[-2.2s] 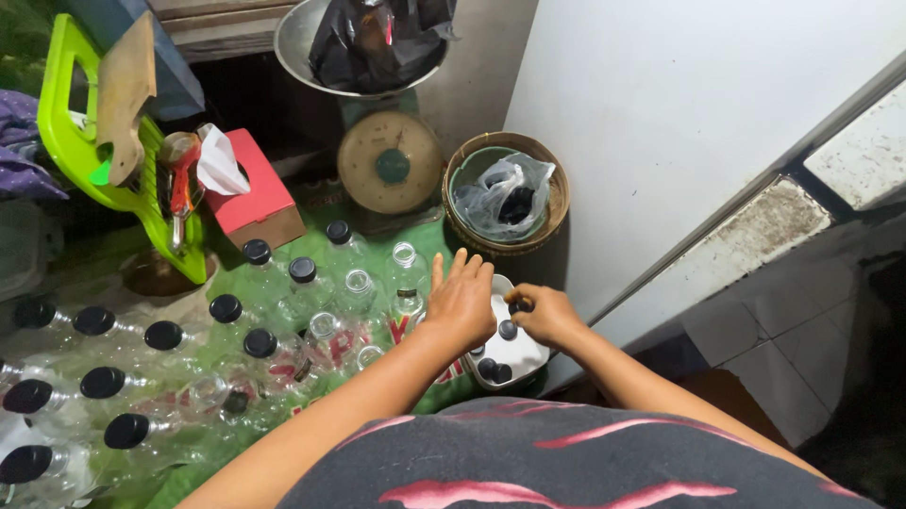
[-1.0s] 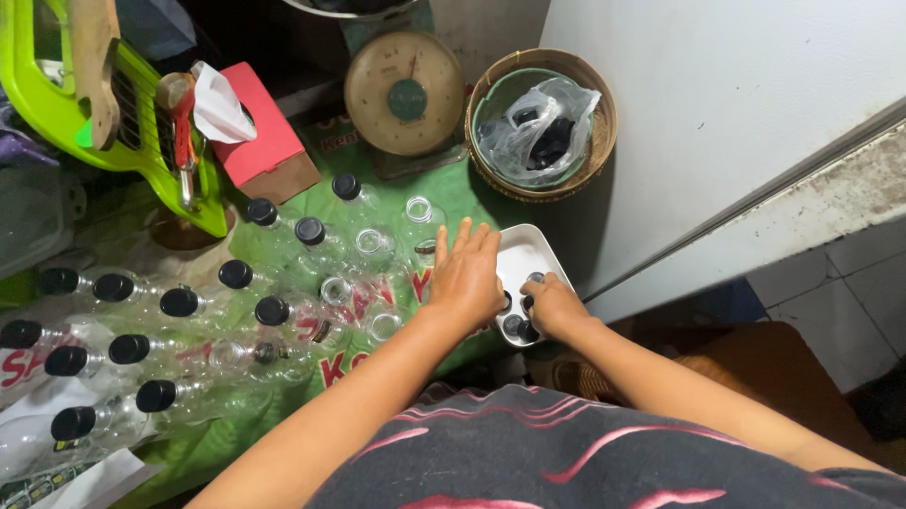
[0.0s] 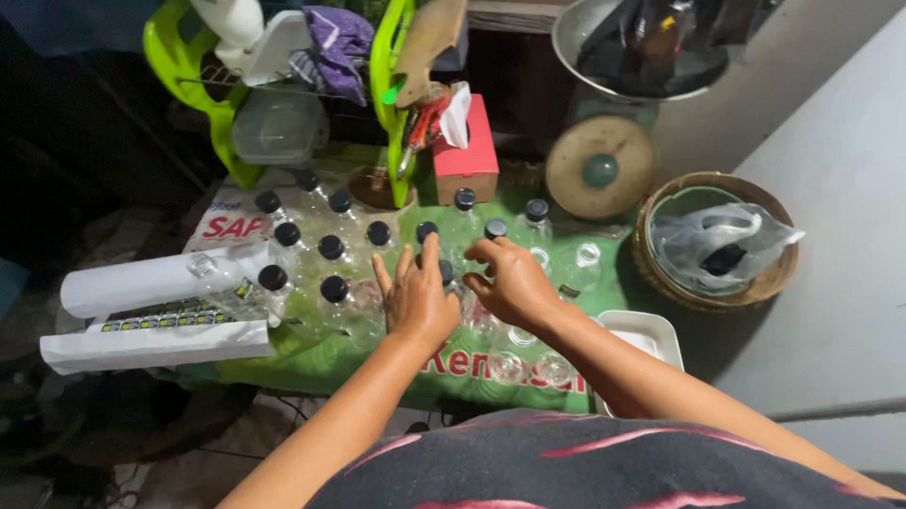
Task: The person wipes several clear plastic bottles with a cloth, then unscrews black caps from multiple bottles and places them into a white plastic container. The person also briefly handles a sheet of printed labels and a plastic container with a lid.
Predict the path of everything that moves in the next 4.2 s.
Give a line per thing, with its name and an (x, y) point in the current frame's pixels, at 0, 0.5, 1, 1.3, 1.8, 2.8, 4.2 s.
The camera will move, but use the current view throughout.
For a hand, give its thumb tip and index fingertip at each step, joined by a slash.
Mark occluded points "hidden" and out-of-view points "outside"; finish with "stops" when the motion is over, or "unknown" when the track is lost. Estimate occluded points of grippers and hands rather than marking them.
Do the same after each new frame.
black bottle cap: (444, 271) (449, 268) (450, 268) (449, 268) (452, 259) (669, 294) (627, 389)
left hand: (451, 297)/(430, 235) (436, 290)/(431, 236) (428, 277)/(435, 233) (428, 277)/(432, 231) (424, 287)/(427, 231) (643, 308)/(655, 265) (636, 329)/(648, 288)
right hand: (466, 280)/(468, 258) (435, 271)/(441, 254) (436, 273)/(439, 257) (442, 281)/(436, 260) (459, 262)/(434, 248) (670, 297)/(671, 271) (638, 393)/(636, 375)

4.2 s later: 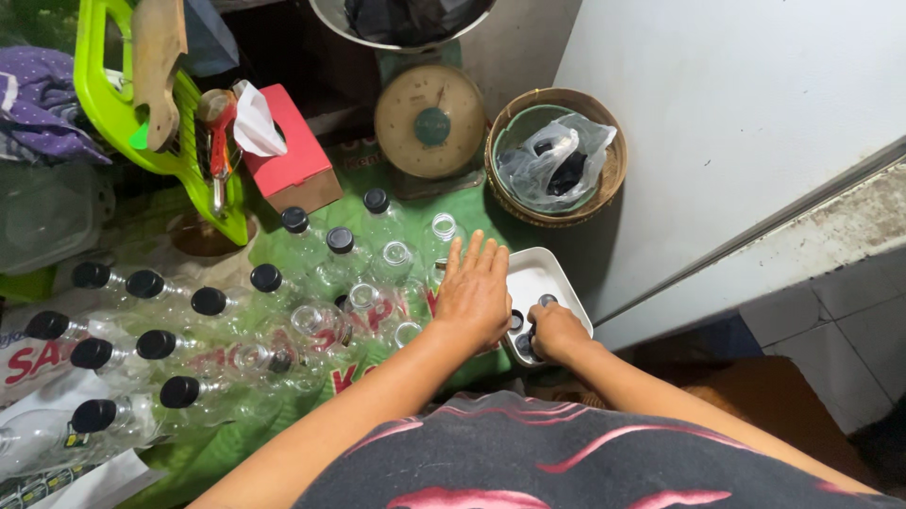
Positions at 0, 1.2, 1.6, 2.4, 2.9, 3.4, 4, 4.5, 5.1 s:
black bottle cap: (178, 392) (178, 392) (178, 392) (194, 358) (206, 355) (204, 356) (197, 356) (201, 340) (261, 302)
left hand: (501, 292)/(498, 246) (353, 316)/(318, 273) (250, 376)/(205, 339) (167, 403)/(109, 350) (185, 390)/(152, 338) (185, 388)/(141, 340) (197, 389)/(126, 341) (171, 392)/(136, 349) (214, 342)/(184, 294)
right hand: (539, 338)/(532, 321) (375, 299)/(363, 270) (270, 368)/(243, 342) (154, 401)/(139, 369) (157, 393)/(160, 373) (169, 394)/(146, 376) (174, 389)/(130, 381) (163, 374)/(124, 358) (231, 337)/(193, 313)

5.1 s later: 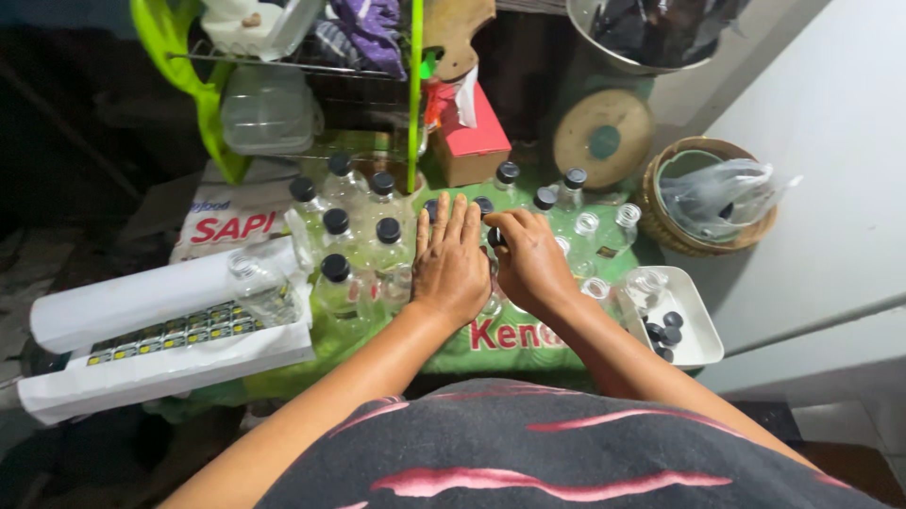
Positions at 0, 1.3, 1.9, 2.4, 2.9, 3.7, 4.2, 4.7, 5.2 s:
black bottle cap: (495, 238) (726, 269) (706, 335) (677, 349) hidden hidden hidden hidden hidden
left hand: (481, 251)/(471, 206) (704, 279)/(695, 233) (698, 307)/(692, 264) (688, 315)/(678, 274) (688, 313)/(676, 272) (622, 294)/(600, 248) (506, 301)/(471, 261) (357, 291)/(313, 250) (357, 298)/(323, 272)
right hand: (500, 251)/(487, 220) (728, 281)/(719, 254) (700, 346)/(704, 327) (673, 359)/(675, 342) (678, 345)/(679, 329) (655, 276)/(659, 244) (543, 296)/(537, 263) (382, 271)/(377, 239) (328, 280)/(333, 248)

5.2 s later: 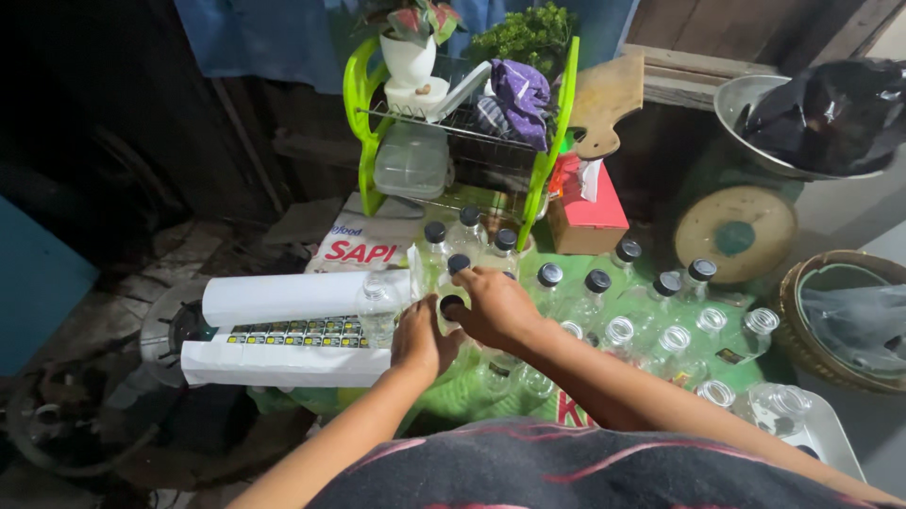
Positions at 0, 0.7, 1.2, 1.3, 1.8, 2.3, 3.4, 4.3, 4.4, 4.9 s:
black bottle cap: (452, 305) (453, 297) (511, 279) (532, 274) (635, 295) (825, 347) (839, 467) hidden hidden hidden
left hand: (463, 332)/(437, 302) (456, 330)/(437, 300) (496, 317)/(472, 266) (506, 302)/(490, 259) (609, 303)/(600, 255) (795, 364)/(782, 309) (888, 445)/(870, 392) (843, 392)/(823, 342) (837, 381)/(816, 329) (753, 365)/(733, 313)
right hand: (449, 310)/(456, 282) (454, 303)/(444, 287) (510, 291)/(506, 263) (523, 288)/(521, 259) (629, 307)/(631, 276) (822, 358)/(827, 326) (841, 476)/(840, 451) (868, 379)/(874, 355) (881, 362)/(893, 332) (795, 353)/(809, 308)

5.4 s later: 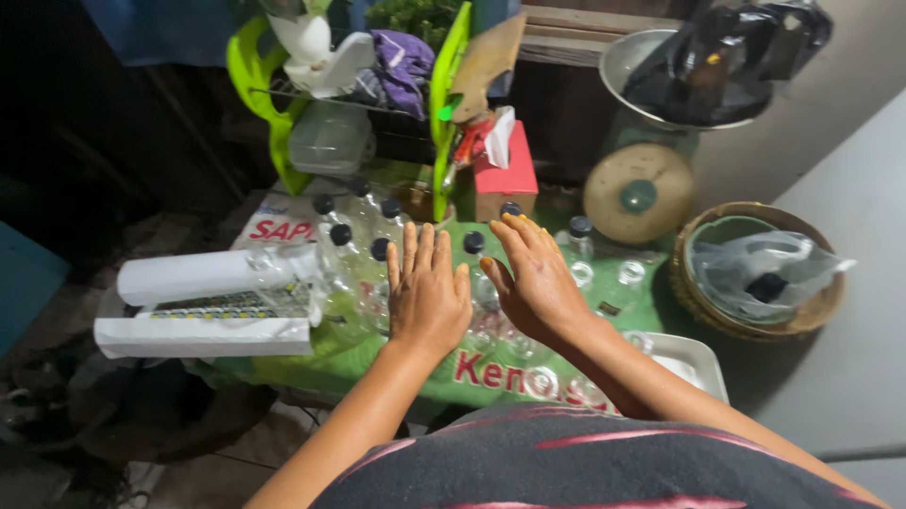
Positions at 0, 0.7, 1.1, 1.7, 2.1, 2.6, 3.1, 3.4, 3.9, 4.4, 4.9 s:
black bottle cap: (381, 249) (381, 249) (391, 243) (392, 237) (420, 218) (481, 229) (626, 272) (695, 308) (702, 378) (675, 397) (665, 405)
left hand: (465, 268)/(440, 230) (375, 259)/(375, 218) (384, 267)/(388, 216) (393, 256)/(392, 209) (402, 257)/(399, 203) (462, 245)/(467, 203) (601, 285)/(608, 241) (668, 317)/(674, 269) (665, 344)/(659, 299) (661, 363)/(661, 322) (658, 358)/(658, 319)
right hand: (486, 264)/(497, 223) (376, 250)/(389, 226) (381, 250)/(392, 236) (386, 242)/(384, 226) (415, 229)/(413, 206) (479, 238)/(474, 215) (621, 279)/(621, 255) (694, 315)/(691, 289) (696, 379)/(699, 366) (675, 406)/(674, 389) (671, 419)/(668, 404)

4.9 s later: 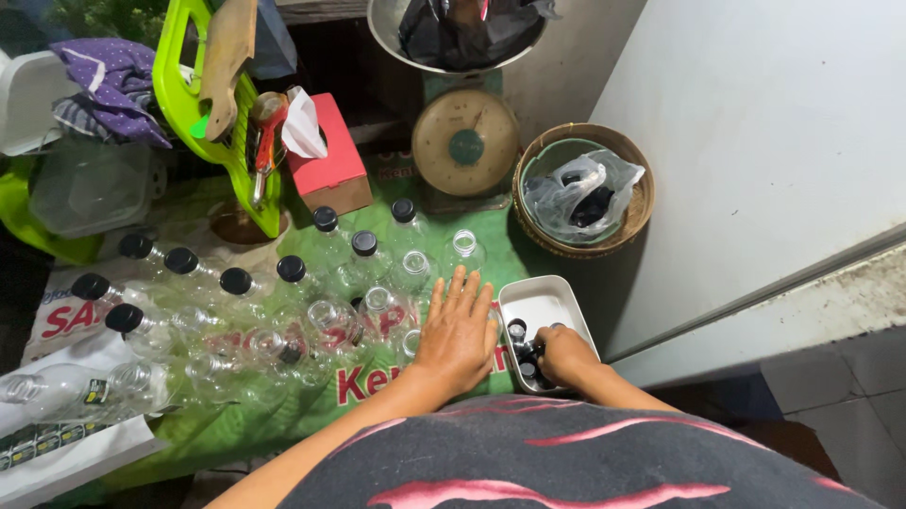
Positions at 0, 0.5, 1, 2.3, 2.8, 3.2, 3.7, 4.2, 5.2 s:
left hand: (493, 326)/(485, 285) (506, 318)/(495, 279) (510, 316)/(498, 277) (510, 312)/(495, 274) (412, 312)/(385, 275) (310, 328)/(275, 295) (130, 333)/(81, 303) (139, 337)/(82, 294) (144, 339)/(113, 289)
right hand: (544, 359)/(539, 345) (538, 354)/(540, 335) (540, 354)/(541, 335) (520, 313)/(526, 280) (429, 307)/(427, 268) (341, 322)/(333, 283) (178, 315)/(174, 286) (112, 337)/(115, 300) (105, 333)/(100, 312)

